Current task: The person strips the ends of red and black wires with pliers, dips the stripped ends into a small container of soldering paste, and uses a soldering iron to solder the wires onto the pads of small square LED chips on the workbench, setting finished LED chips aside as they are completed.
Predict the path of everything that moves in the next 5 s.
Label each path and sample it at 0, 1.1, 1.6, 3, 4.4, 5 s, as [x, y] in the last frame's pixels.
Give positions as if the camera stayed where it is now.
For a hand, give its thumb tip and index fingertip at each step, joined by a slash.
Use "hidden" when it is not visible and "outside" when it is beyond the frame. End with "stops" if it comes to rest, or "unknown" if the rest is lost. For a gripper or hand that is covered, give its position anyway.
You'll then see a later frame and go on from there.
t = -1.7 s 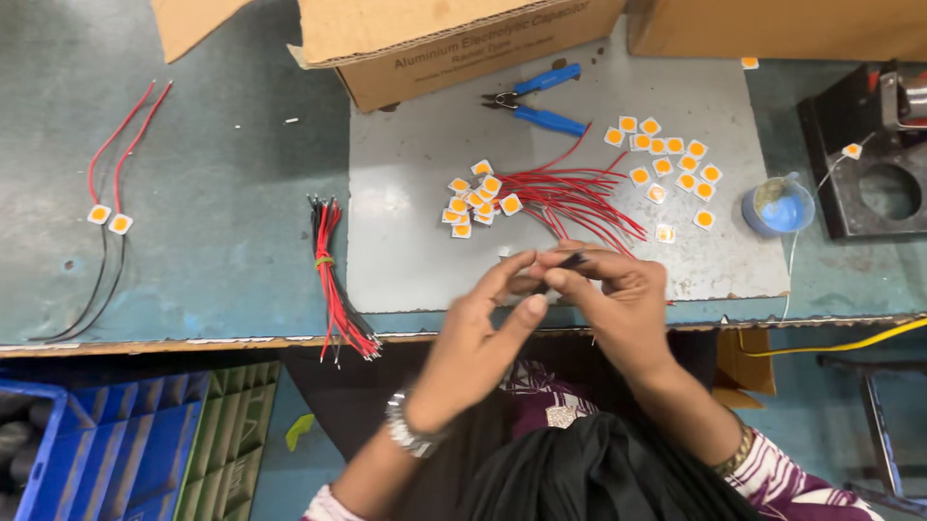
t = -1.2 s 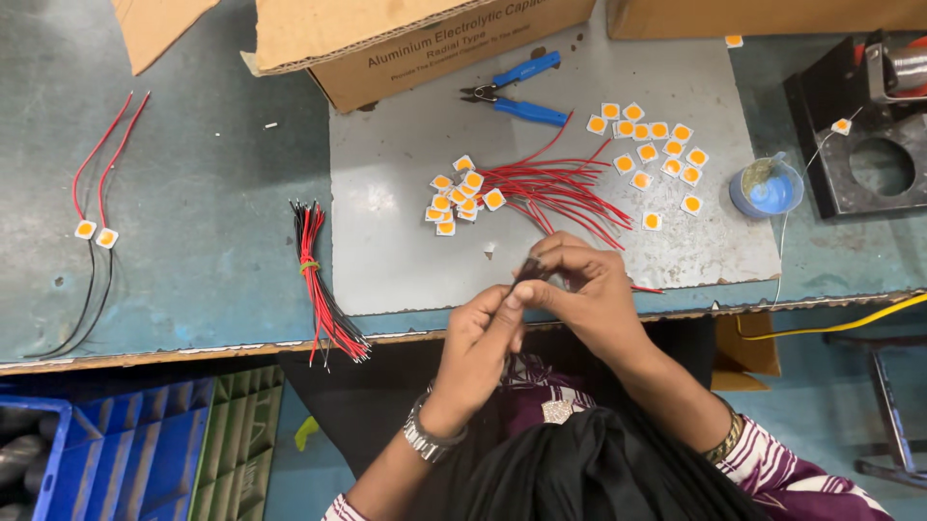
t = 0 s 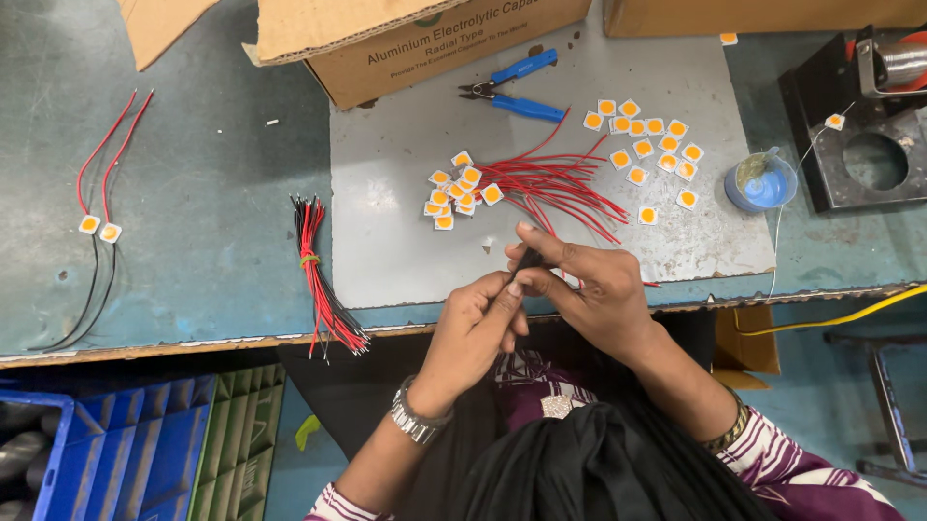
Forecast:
bunch of black wires: [517, 275] [520, 281] [497, 321] [502, 287] [453, 304] [461, 309]
blue-handled cutting pliers: [507, 88] [507, 88] [507, 88] [507, 88] [495, 82] [604, 274]
left hand: [516, 286]/[535, 299] [517, 285]/[541, 282] [484, 279]/[533, 302] [495, 312]/[504, 300] [455, 311]/[460, 322] [478, 313]/[483, 314]
right hand: [524, 278]/[521, 223] [534, 266]/[524, 230] [520, 267]/[509, 256] [498, 294]/[486, 250] [484, 104]/[470, 51] [608, 287]/[562, 255]

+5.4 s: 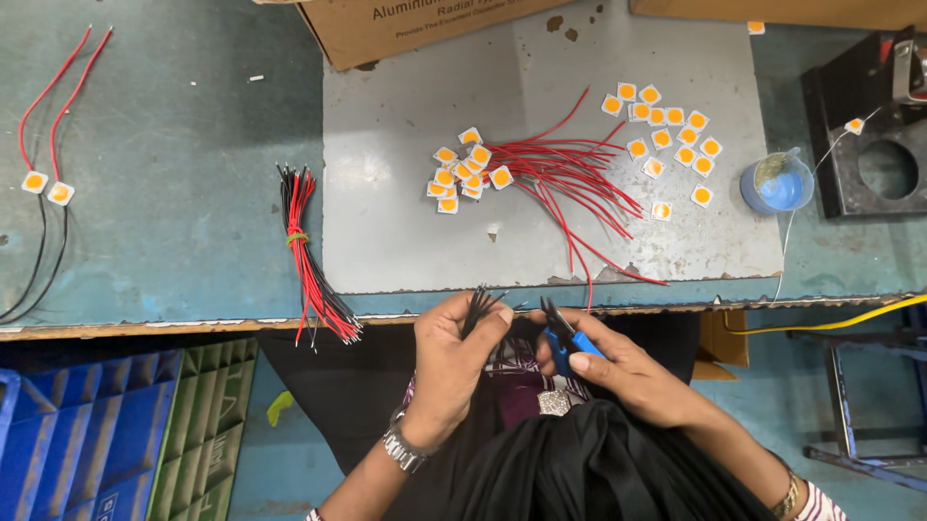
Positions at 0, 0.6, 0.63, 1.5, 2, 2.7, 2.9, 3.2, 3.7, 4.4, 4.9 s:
bunch of black wires: [475, 311] [475, 324] [474, 323] [480, 320] [481, 329] [488, 332] [489, 331] [488, 339] [482, 345] [503, 331] [492, 341]
blue-handled cutting pliers: [568, 340] [574, 345] [583, 345] [583, 352] [577, 348] [566, 356] stops
left hand: [506, 315]/[507, 319] [510, 318]/[512, 326] [509, 318]/[512, 325] [512, 317]/[518, 317] [514, 322]/[515, 329] [519, 328]/[515, 341] [519, 328]/[515, 341] [516, 337]/[511, 351] [508, 344]/[504, 350] [513, 335]/[509, 325] [511, 339]/[510, 341]
right hand: [573, 362]/[536, 320] [570, 367]/[544, 323] [575, 368]/[550, 323] [576, 380]/[552, 336] [570, 376]/[545, 332] [555, 387]/[535, 347] [556, 387]/[536, 347] [553, 388]/[537, 366] [552, 386]/[533, 369] [558, 385]/[538, 364] [560, 387]/[539, 362]

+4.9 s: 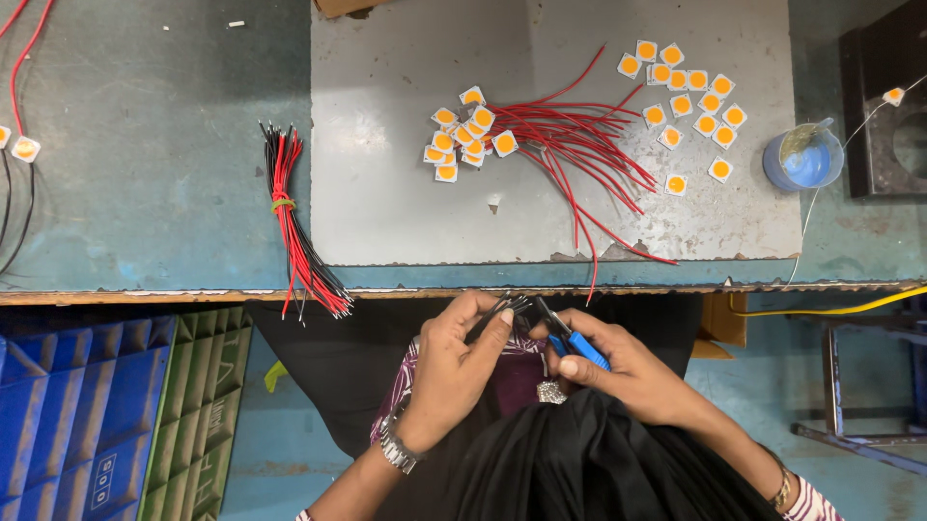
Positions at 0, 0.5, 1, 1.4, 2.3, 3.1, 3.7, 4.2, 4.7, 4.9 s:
bunch of black wires: [488, 318] [490, 319] [493, 320] [493, 316] [493, 314] [506, 317] [507, 302] [505, 310] stops
blue-handled cutting pliers: [566, 339] [572, 340] [570, 340] [570, 344] [571, 343] [587, 334] [578, 333] [569, 341] stops
left hand: [508, 317]/[506, 318] [511, 316]/[513, 310] [514, 320]/[521, 307] [512, 316]/[530, 311] [511, 317]/[530, 310] [521, 319]/[525, 299] [513, 306]/[515, 303] stops
right hand: [558, 367]/[536, 340] [568, 369]/[541, 335] [560, 368]/[536, 336] [562, 376]/[535, 341] [557, 373]/[538, 341] [583, 358]/[554, 335] [571, 361]/[545, 335] [561, 370]/[535, 342] [566, 360]/[537, 331] [564, 362]/[538, 330]

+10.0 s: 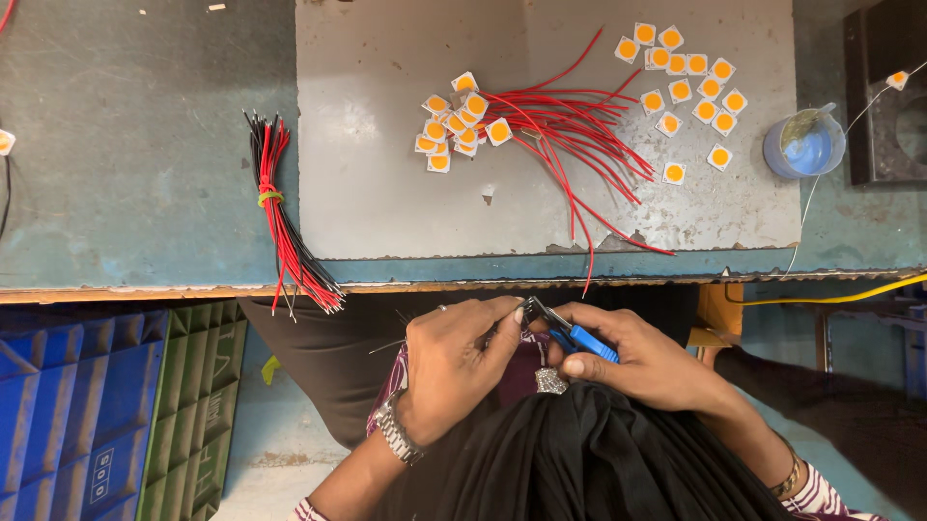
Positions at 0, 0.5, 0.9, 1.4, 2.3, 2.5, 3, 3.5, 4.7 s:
bunch of black wires: [504, 317] [504, 315] [504, 315] [504, 314] [503, 315] [503, 315] [503, 314] [500, 327] [402, 355]
blue-handled cutting pliers: [569, 334] [569, 334] [568, 334] [568, 333] [565, 333] [565, 333] [564, 331] [561, 343] [493, 108]
left hand: [517, 313]/[519, 302] [513, 310]/[519, 296] [515, 309]/[517, 295] [514, 309]/[516, 295] [512, 309]/[514, 295] [512, 309]/[514, 295] [514, 307]/[516, 293] [510, 321]/[509, 306] [387, 368]/[402, 370]
right hand: [561, 368]/[534, 330] [560, 367]/[534, 333] [558, 362]/[534, 331] [562, 363]/[531, 331] [560, 365]/[530, 328] [561, 366]/[530, 328] [556, 358]/[532, 328] [552, 364]/[533, 347] [444, 166]/[440, 103]

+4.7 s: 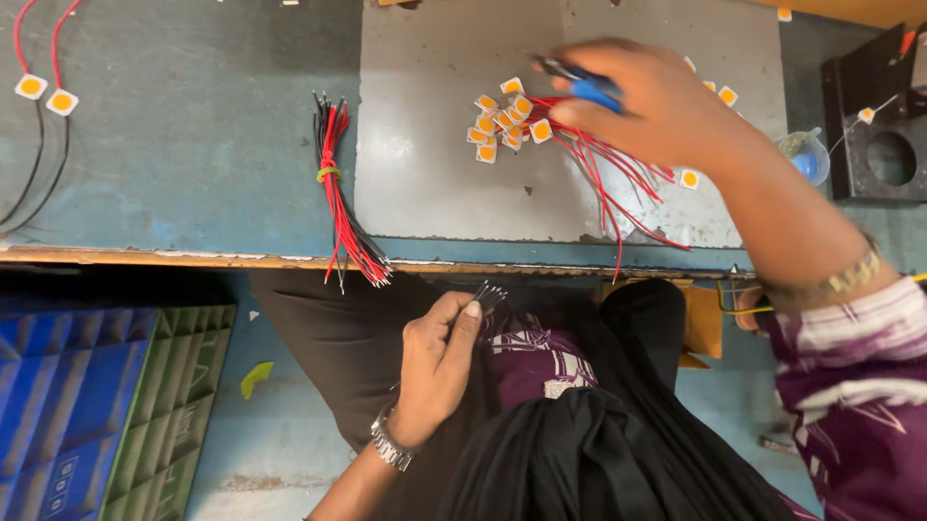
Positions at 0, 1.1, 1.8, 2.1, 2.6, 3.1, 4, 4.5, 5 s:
bunch of black wires: [485, 298] [639, 232] [640, 225] [660, 216] [646, 221] [636, 228] [647, 222] [637, 226] [638, 216]
blue-handled cutting pliers: [587, 85] [533, 21] stops
left hand: [473, 307]/[481, 314] [634, 251]/[638, 253] [646, 235]/[651, 248] [663, 232]/[661, 241] [644, 238]/[651, 235] [631, 242]/[640, 238] [651, 239]/[646, 237] [632, 245]/[630, 249] [638, 235]/[641, 245]
right hand: [561, 119]/[558, 67] [645, 244]/[627, 227] [645, 233]/[635, 202] [660, 223]/[654, 188] [663, 228]/[640, 197] [651, 228]/[621, 217] [643, 228]/[619, 215] [640, 232]/[620, 212] [635, 224]/[616, 205]

